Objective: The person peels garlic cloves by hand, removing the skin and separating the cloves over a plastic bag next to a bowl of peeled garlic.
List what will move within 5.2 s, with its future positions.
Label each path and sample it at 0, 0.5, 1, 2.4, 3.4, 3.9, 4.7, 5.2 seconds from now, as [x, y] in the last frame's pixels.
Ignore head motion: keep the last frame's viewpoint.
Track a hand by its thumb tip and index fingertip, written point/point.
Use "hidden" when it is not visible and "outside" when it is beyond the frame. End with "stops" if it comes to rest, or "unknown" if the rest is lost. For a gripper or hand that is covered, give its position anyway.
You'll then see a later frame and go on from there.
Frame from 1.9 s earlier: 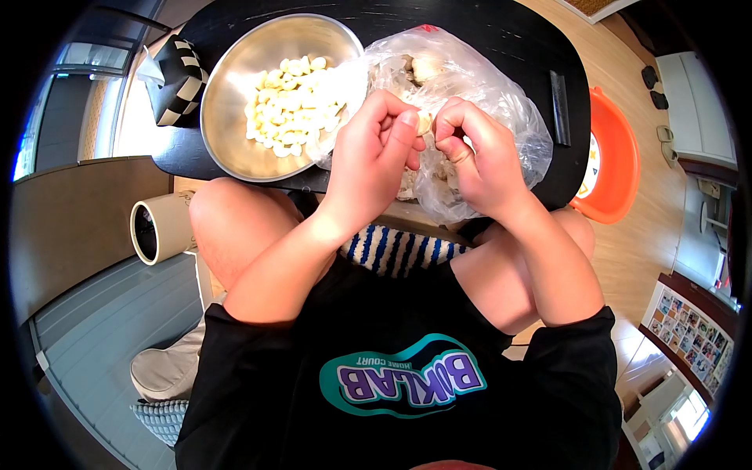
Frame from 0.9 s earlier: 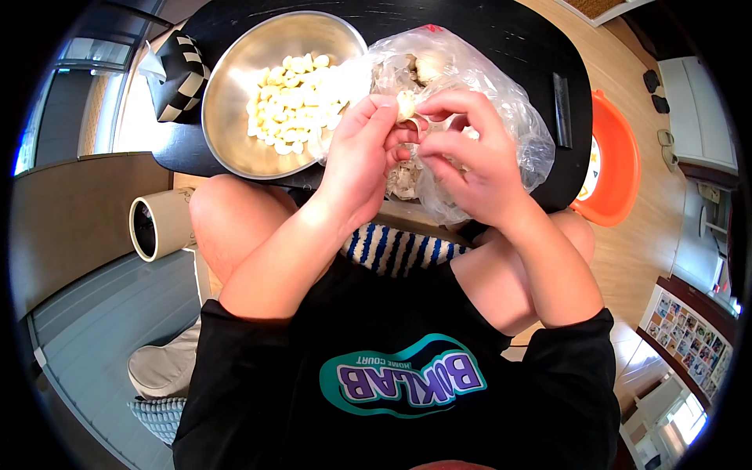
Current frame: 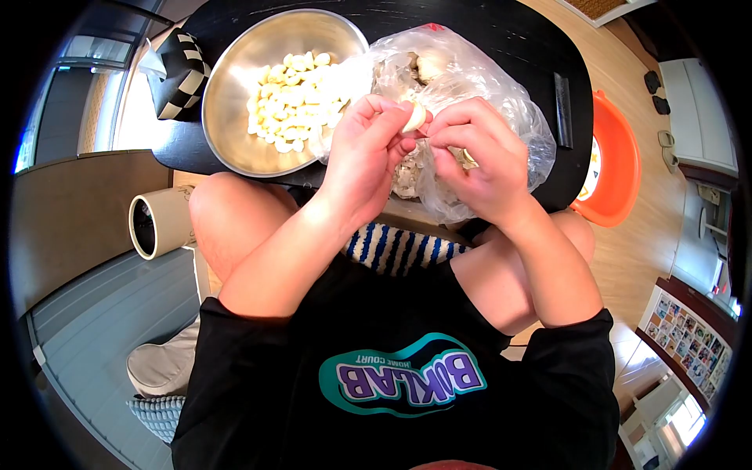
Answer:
garlic clove: [415, 116] [393, 96] [392, 92] [438, 121] [431, 120] [431, 122] [432, 127] [422, 125]
left hand: [403, 106]/[400, 108] [380, 85]/[380, 85] [385, 87]/[372, 80] [434, 132]/[425, 121] [433, 125]/[424, 108] [433, 128]/[426, 107] [420, 115]/[407, 121] [410, 111]/[406, 117]
right hand: [436, 148]/[439, 140] [433, 139]/[436, 132] [415, 143]/[415, 137] [443, 126]/[446, 130] [441, 126]/[447, 121] [441, 126]/[449, 118] [444, 129]/[447, 128] [447, 140]/[449, 137]

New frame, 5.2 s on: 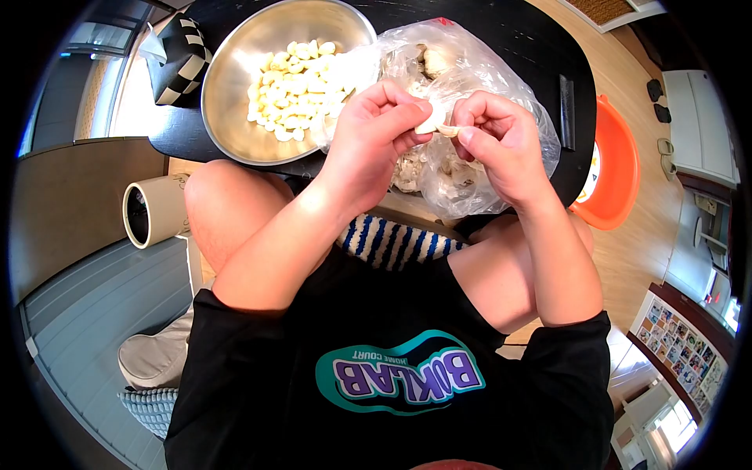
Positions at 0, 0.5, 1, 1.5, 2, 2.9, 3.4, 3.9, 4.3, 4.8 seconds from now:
garlic clove: [430, 119] [428, 116] [419, 104] [419, 100] [432, 115] [442, 118] [435, 119] [442, 122] [430, 120] [449, 124]
left hand: [419, 104]/[414, 110] [419, 103]/[414, 96] [404, 91]/[408, 89] [407, 91]/[409, 82] [417, 98]/[426, 94] [438, 124]/[422, 125] [427, 125]/[418, 133] [429, 125]/[427, 129] [420, 114]/[417, 126] [426, 124]/[425, 128]
right hand: [455, 135]/[458, 132] [451, 149]/[453, 144] [440, 161]/[444, 160] [431, 130]/[431, 128] [438, 132]/[436, 94] [442, 117]/[446, 140] [432, 120]/[440, 134] [443, 122]/[443, 146] [434, 127]/[440, 128] [448, 120]/[439, 147]

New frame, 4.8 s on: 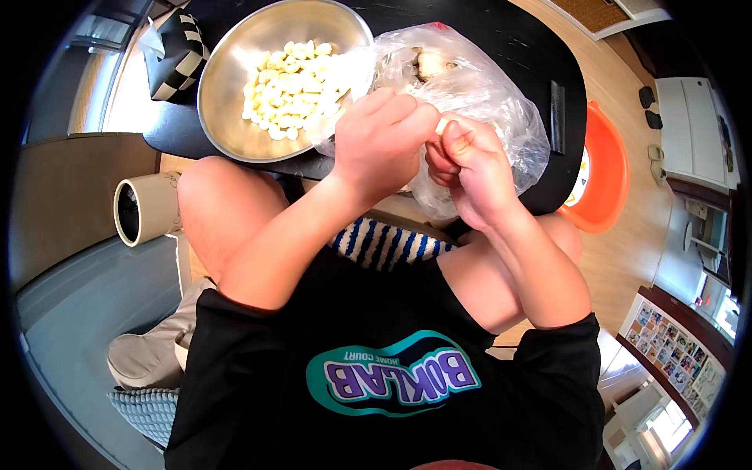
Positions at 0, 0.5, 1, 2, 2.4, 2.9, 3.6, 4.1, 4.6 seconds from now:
garlic clove: [442, 125] [429, 112] [399, 87] [439, 112] [447, 116] stops
left hand: [419, 125]/[418, 129] [399, 115]/[411, 108] [385, 76]/[398, 98] [431, 108]/[424, 118] [438, 117]/[427, 124] [441, 129]/[441, 102] [435, 127]/[444, 106] [437, 120]/[440, 102] [430, 120]/[426, 111]
right hand: [441, 121]/[431, 147] [433, 135]/[446, 105] [411, 148]/[423, 138] [447, 124]/[447, 92] [450, 129]/[446, 105] [456, 123]/[456, 99] [451, 121]/[458, 101] [453, 124]/[454, 99] [447, 127]/[449, 102]

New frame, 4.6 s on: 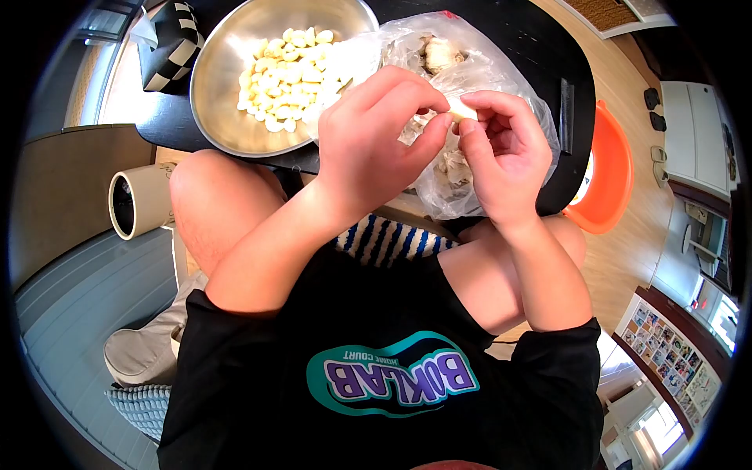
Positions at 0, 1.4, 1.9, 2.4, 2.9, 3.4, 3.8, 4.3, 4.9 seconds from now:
garlic clove: [461, 110] [455, 103] [453, 113] [451, 113] [447, 120] [448, 124] [455, 126] [437, 125] [458, 128]
left hand: [441, 116]/[437, 107] [432, 107]/[442, 94] [450, 124]/[424, 119] [448, 119]/[426, 120] [441, 126]/[422, 130] [425, 125]/[418, 133] [420, 133]/[426, 135] [426, 123]/[414, 131] [425, 134]/[428, 138]
right hand: [458, 125]/[462, 98] [462, 119]/[469, 93] [458, 123]/[465, 97] [452, 121]/[453, 101] [447, 127]/[455, 119] [447, 132]/[453, 126] [447, 128]/[455, 130] [452, 135]/[445, 125] [450, 131]/[455, 135]

